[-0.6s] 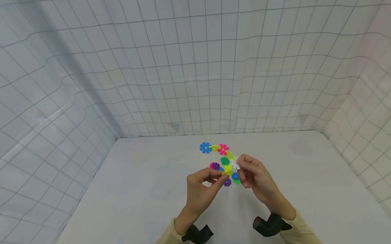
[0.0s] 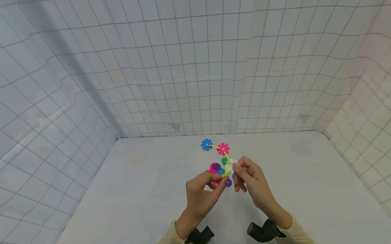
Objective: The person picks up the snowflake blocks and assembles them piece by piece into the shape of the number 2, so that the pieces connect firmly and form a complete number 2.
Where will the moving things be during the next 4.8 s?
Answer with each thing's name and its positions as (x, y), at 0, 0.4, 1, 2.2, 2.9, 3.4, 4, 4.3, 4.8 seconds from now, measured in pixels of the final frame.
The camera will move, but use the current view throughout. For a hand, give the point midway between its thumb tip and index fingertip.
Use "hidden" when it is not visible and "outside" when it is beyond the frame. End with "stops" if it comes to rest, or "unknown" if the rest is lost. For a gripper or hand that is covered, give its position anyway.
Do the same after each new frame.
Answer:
multicolored snowflake block chain: (224, 149) (226, 151) (226, 149) (230, 147) (234, 151) (233, 152) (232, 153) (231, 156) (227, 157)
yellow snowflake block: (227, 174) (227, 176) (226, 174) (238, 168) (255, 167) (254, 167) (255, 170) (253, 176) (247, 180)
left hand: (219, 179) (219, 179) (219, 177) (213, 174) (213, 184) (212, 184) stops
right hand: (228, 169) (228, 174) (226, 173) (237, 164) (245, 160) (243, 160) (244, 162) (243, 166) (239, 170)

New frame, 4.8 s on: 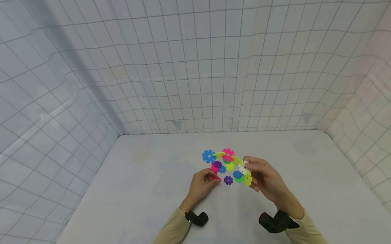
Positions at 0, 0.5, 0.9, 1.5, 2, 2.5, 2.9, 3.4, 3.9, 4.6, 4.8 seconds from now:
multicolored snowflake block chain: (228, 155) (234, 146) (237, 146) (235, 148) (227, 150) (226, 149) (228, 145) (230, 145) (233, 146) (222, 143) (218, 139)
yellow snowflake block: (247, 178) (249, 170) (254, 169) (254, 170) (244, 175) (240, 175) (237, 173) (235, 173) (234, 174) (229, 168) (225, 165)
pink snowflake block: (218, 179) (228, 177) (233, 189) (233, 191) (235, 191) (234, 187) (232, 186) (229, 183) (228, 185) (226, 178) (222, 174)
left hand: (212, 179) (221, 176) (224, 187) (224, 189) (228, 189) (226, 187) (225, 186) (221, 183) (220, 182) (217, 176) (213, 173)
right hand: (240, 169) (239, 159) (242, 160) (240, 160) (231, 162) (232, 166) (233, 166) (232, 168) (230, 171) (227, 169) (220, 174)

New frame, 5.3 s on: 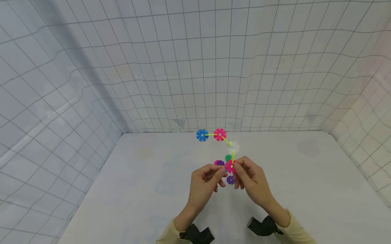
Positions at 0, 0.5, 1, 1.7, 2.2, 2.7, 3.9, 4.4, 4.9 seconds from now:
multicolored snowflake block chain: (220, 135) (230, 129) (231, 128) (233, 139) (229, 137) (230, 135) (236, 140) (226, 136) (223, 136)
yellow snowflake block: (233, 157) (245, 150) (247, 150) (258, 157) (254, 156) (254, 156) (259, 158) (250, 154) (244, 154)
pink snowflake block: (230, 166) (244, 160) (248, 160) (265, 168) (258, 167) (258, 167) (267, 170) (253, 165) (245, 165)
red snowflake block: (215, 171) (215, 171) (215, 171) (215, 170) (215, 170) (216, 169) (214, 167) (221, 163) (235, 173)
left hand: (218, 169) (207, 165) (208, 169) (209, 171) (208, 173) (208, 171) (206, 168) (212, 165) (223, 174)
right hand: (228, 169) (241, 162) (245, 161) (257, 163) (255, 166) (255, 166) (257, 165) (250, 165) (242, 165)

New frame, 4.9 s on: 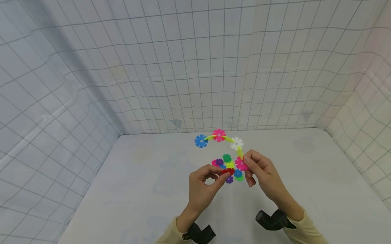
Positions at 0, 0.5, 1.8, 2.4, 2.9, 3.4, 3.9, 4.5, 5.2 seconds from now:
multicolored snowflake block chain: (219, 136) (218, 135) (215, 135) (213, 137) (225, 127) (229, 124) (230, 126) (232, 132) (230, 130)
yellow snowflake block: (240, 153) (236, 154) (231, 157) (231, 156) (242, 147) (246, 144) (249, 147) (252, 153) (249, 150)
pink snowflake block: (241, 163) (237, 164) (230, 167) (230, 166) (241, 156) (246, 155) (249, 158) (253, 163) (251, 162)
red snowflake block: (229, 171) (230, 174) (226, 173) (227, 173) (236, 164) (241, 162) (246, 167) (255, 175) (251, 172)
left hand: (220, 173) (222, 176) (220, 176) (221, 176) (206, 163) (204, 170) (204, 173) (200, 170) (204, 164)
right hand: (238, 164) (233, 166) (227, 170) (227, 168) (237, 159) (243, 157) (246, 159) stops

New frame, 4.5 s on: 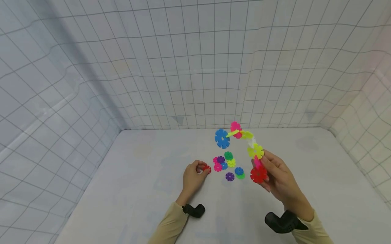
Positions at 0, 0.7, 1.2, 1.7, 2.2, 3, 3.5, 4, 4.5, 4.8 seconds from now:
multicolored snowflake block chain: (236, 130) (234, 128) (230, 127) (228, 128) (224, 130) (223, 132) (221, 130) (205, 131) (205, 131) (215, 124)
yellow snowflake block: (256, 152) (253, 149) (249, 147) (247, 148) (244, 150) (242, 155) (240, 151) (229, 145) (229, 143) (238, 136)
pink snowflake block: (257, 163) (255, 161) (250, 159) (247, 160) (244, 160) (240, 165) (239, 161) (233, 154) (234, 152) (242, 144)
red snowflake block: (258, 174) (255, 171) (247, 167) (244, 168) (240, 169) (235, 173) (234, 169) (230, 165) (230, 162) (239, 154)
red snowflake block: (207, 169) (212, 161) (229, 175) (234, 179) (232, 178) (229, 179) (229, 176) (224, 172) (224, 170) (232, 163)
left hand: (202, 167) (206, 162) (222, 175) (227, 180) (226, 179) (221, 179) (221, 176) (216, 171) (218, 169) (218, 169)
right hand: (250, 159) (249, 158) (247, 160) (245, 161) (241, 163) (235, 168) (236, 165) (224, 176) (223, 174) (231, 167)

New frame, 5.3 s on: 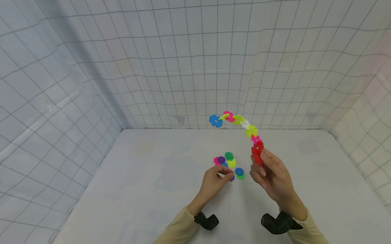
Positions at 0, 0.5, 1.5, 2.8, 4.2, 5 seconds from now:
multicolored snowflake block chain: (229, 117) (226, 123) (224, 125) (222, 138) (216, 131) (213, 133)
yellow snowflake block: (251, 131) (250, 136) (251, 137) (249, 142) (243, 139) (238, 141)
pink snowflake block: (257, 140) (257, 145) (258, 146) (258, 151) (250, 148) (246, 150)
red snowflake block: (258, 147) (261, 153) (260, 156) (264, 159) (249, 159) (244, 161)
red snowflake block: (257, 157) (264, 164) (259, 167) (271, 172) (247, 169) (241, 171)
right hand: (253, 158) (258, 165) (254, 166) (262, 170) (244, 170) (238, 173)

